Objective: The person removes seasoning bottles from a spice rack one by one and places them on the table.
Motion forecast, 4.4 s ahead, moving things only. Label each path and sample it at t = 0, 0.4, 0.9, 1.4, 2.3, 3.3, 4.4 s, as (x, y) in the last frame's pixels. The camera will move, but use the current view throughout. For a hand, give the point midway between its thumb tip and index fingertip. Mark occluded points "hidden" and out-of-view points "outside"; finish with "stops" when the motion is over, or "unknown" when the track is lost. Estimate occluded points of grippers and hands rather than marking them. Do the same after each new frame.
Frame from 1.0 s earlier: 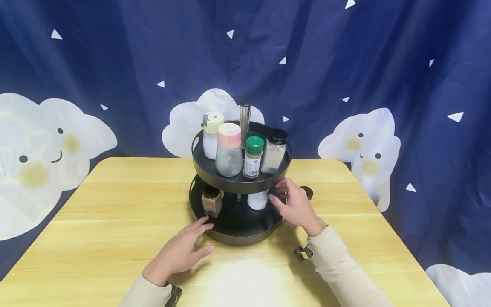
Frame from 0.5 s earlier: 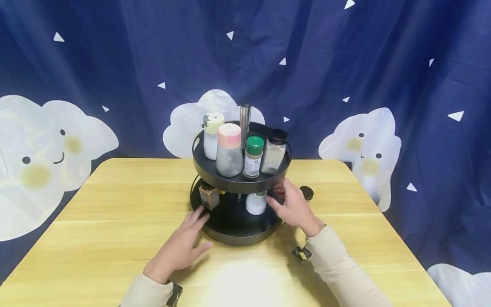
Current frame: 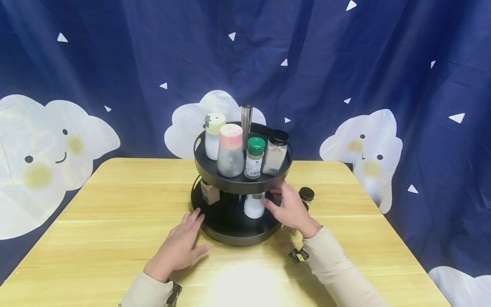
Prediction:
right hand: (264, 193) (259, 196) (255, 197) (253, 199) (253, 198) stops

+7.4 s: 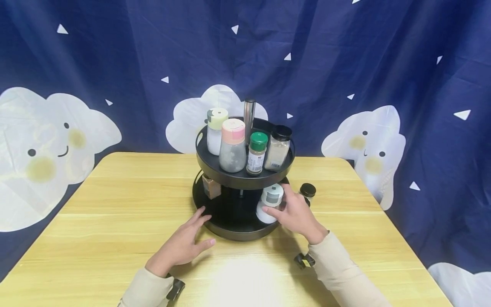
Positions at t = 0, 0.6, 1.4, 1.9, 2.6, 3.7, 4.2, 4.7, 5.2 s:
white shaker with gray-green cap: (270, 203) (272, 202) (279, 203) (284, 203) (292, 199) (309, 187) (318, 185) (325, 186) (330, 189)
right hand: (268, 200) (270, 199) (278, 201) (283, 200) (292, 194) (310, 182) (321, 179) (327, 179) (332, 182)

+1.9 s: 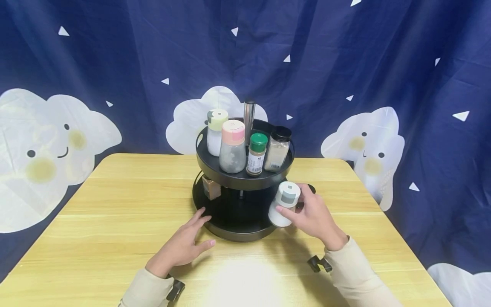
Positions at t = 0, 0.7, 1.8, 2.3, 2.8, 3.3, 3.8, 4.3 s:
white shaker with gray-green cap: (284, 204) (292, 199) (308, 188) (317, 186) (324, 186) (329, 189) (331, 194) (327, 200)
right hand: (283, 200) (291, 195) (310, 183) (320, 180) (327, 180) (332, 183) (333, 188) (329, 194)

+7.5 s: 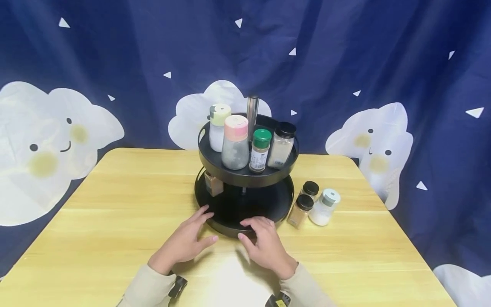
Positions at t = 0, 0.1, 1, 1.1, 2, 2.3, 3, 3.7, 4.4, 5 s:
left hand: (213, 227) (214, 226) (209, 220) (208, 219) (209, 219) (211, 216) (225, 194) (227, 199) (228, 198) (231, 191)
right hand: (238, 232) (238, 234) (254, 229) (258, 223) (261, 225) stops

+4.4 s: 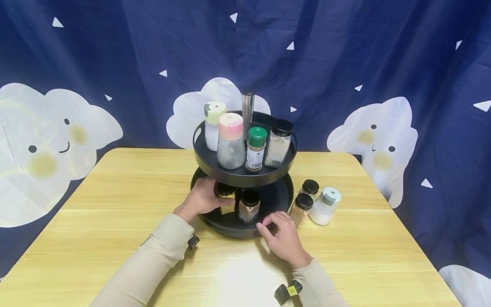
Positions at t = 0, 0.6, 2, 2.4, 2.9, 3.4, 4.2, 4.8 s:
yellow spice jar with black lid: (226, 199) (226, 198) (221, 195) (217, 193) (212, 190) (208, 186) (200, 182) (192, 179)
left hand: (226, 198) (229, 191) (220, 192) (217, 189) (213, 186) (210, 183) (200, 180) (192, 177)

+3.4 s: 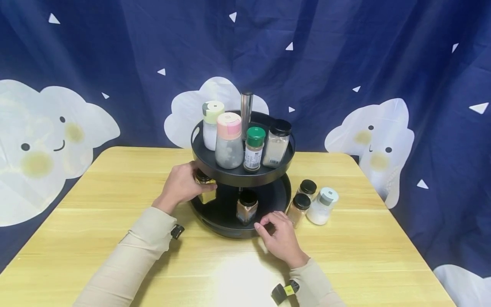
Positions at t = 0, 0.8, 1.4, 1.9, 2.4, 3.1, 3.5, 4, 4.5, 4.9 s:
yellow spice jar with black lid: (206, 186) (197, 181) (190, 178) (182, 176) (175, 176) (172, 182) (171, 184) (172, 185) stops
left hand: (208, 183) (197, 180) (190, 176) (181, 173) (173, 173) (169, 178) (168, 179) (169, 183) stops

